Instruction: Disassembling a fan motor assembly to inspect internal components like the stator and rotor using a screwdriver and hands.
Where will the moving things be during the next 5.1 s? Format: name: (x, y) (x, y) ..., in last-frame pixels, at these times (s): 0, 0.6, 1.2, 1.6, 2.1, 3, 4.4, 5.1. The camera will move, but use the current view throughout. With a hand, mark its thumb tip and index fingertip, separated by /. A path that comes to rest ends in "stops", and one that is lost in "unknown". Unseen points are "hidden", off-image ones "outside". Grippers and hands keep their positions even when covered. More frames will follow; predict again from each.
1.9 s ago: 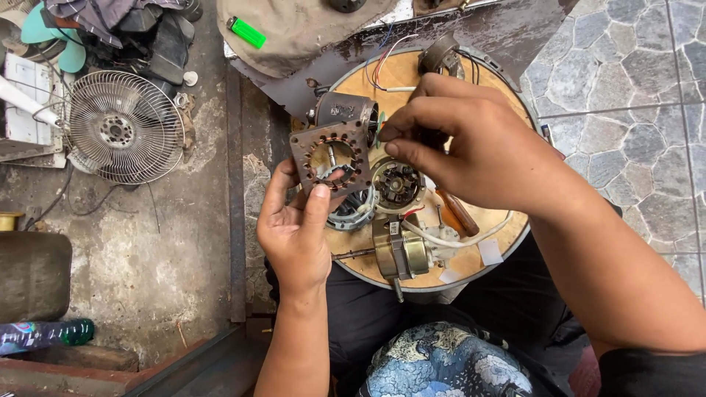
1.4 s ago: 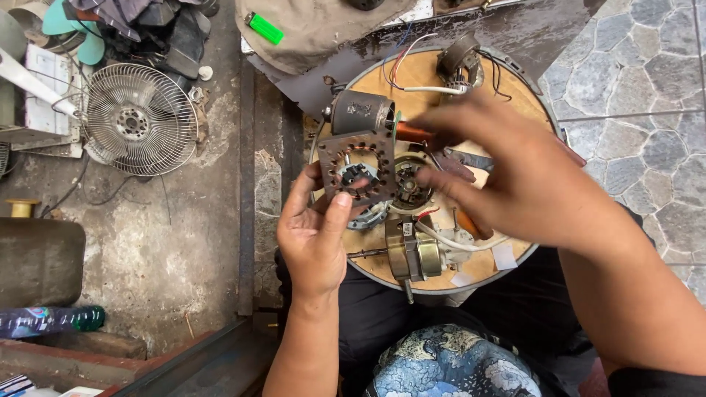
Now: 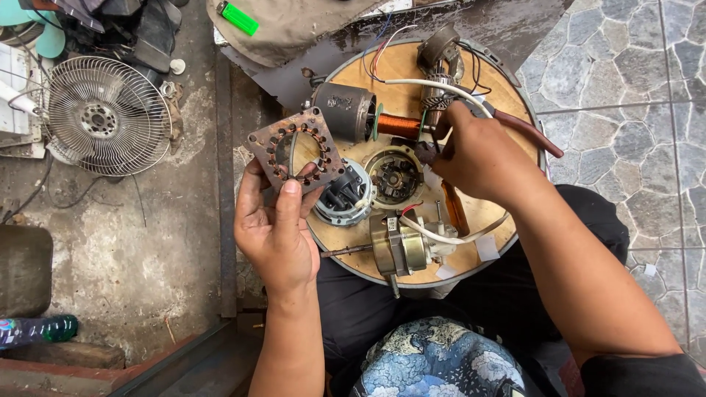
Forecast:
square metal stator core: (296, 152) (306, 154) (349, 154) (364, 166) (368, 175) (371, 126) (379, 126) (375, 117)
left hand: (292, 181)/(263, 154) (300, 183)/(271, 155) (343, 192)/(320, 155) (356, 206)/(341, 160) (357, 215)/(349, 162) (369, 166)/(346, 108) (366, 164)/(352, 109) (366, 160)/(338, 108)
right hand: (435, 162)/(440, 137) (436, 164)/(445, 145) (364, 197)/(364, 160) (378, 190)/(363, 174) (371, 195)/(367, 182) (377, 149)/(369, 130) (382, 138)/(383, 118) (383, 138)/(387, 122)

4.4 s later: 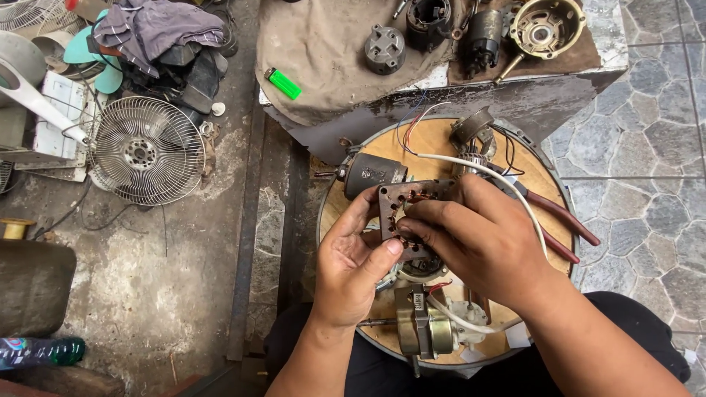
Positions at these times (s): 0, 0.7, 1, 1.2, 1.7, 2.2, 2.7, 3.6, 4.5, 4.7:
square metal stator core: (410, 213) (406, 204) (411, 204) (416, 205) (427, 215) (432, 216) (430, 216) (417, 208) stops
left hand: (394, 249)/(383, 189) (394, 243)/(370, 188) (398, 246)/(375, 190) (400, 249)/(381, 191) (406, 259)/(395, 201) (415, 256)/(403, 196) (415, 252)/(407, 209) (401, 246)/(394, 203) (397, 243)/(387, 199) (398, 243)/(388, 199)
right hand: (412, 226)/(415, 208) (414, 228)/(419, 215) (414, 225)/(426, 217) (415, 219)/(430, 216) (423, 217)/(465, 158) (446, 222)/(455, 177) (444, 221)/(455, 167) (448, 243)/(429, 211) (428, 243)/(416, 214) (427, 246)/(415, 217)

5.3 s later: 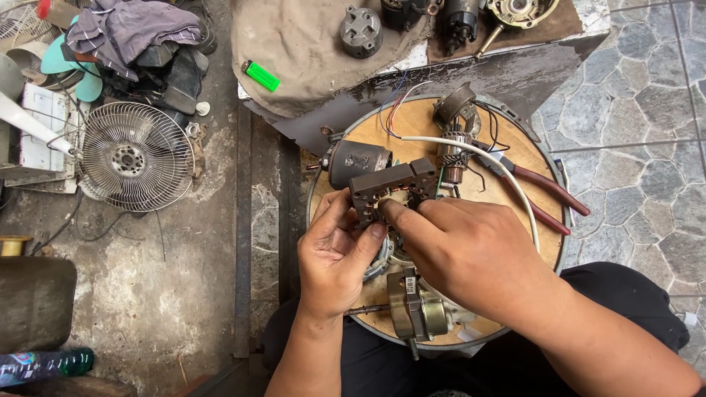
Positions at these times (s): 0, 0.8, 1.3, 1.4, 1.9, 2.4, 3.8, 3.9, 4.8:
square metal stator core: (393, 191) (391, 190) (395, 194) (397, 196) (401, 199) (383, 195) (372, 181) (373, 180) (386, 183)
left hand: (380, 232)/(366, 186) (381, 231)/(364, 182) (381, 233)/(369, 191) (381, 233)/(370, 191) (386, 234)/(373, 191) (373, 228)/(359, 184) (366, 228)/(345, 178) (367, 228)/(346, 178) (375, 229)/(356, 178)
right hand: (412, 235)/(394, 202) (414, 234)/(396, 199) (411, 238)/(392, 204) (412, 242)/(395, 206) (416, 242)/(420, 227) (413, 230)/(406, 213) (402, 219)/(421, 172) (419, 225)/(415, 199) (415, 218)/(415, 204)

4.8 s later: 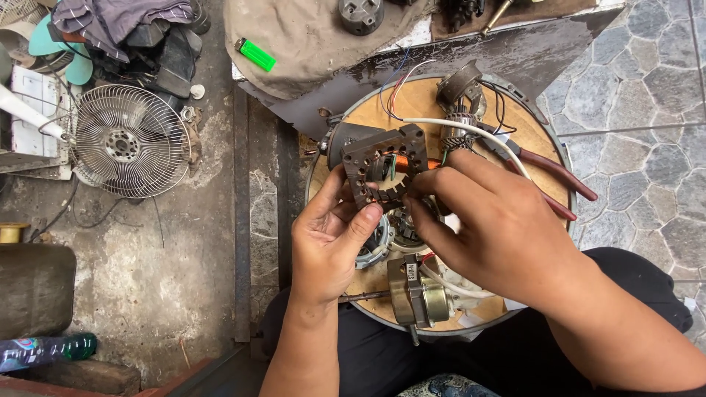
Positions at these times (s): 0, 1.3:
square metal stator core: (386, 168) (365, 160)
left hand: (375, 216)/(355, 162) (366, 210)/(332, 158)
right hand: (417, 205)/(417, 189) (399, 229)/(392, 195)

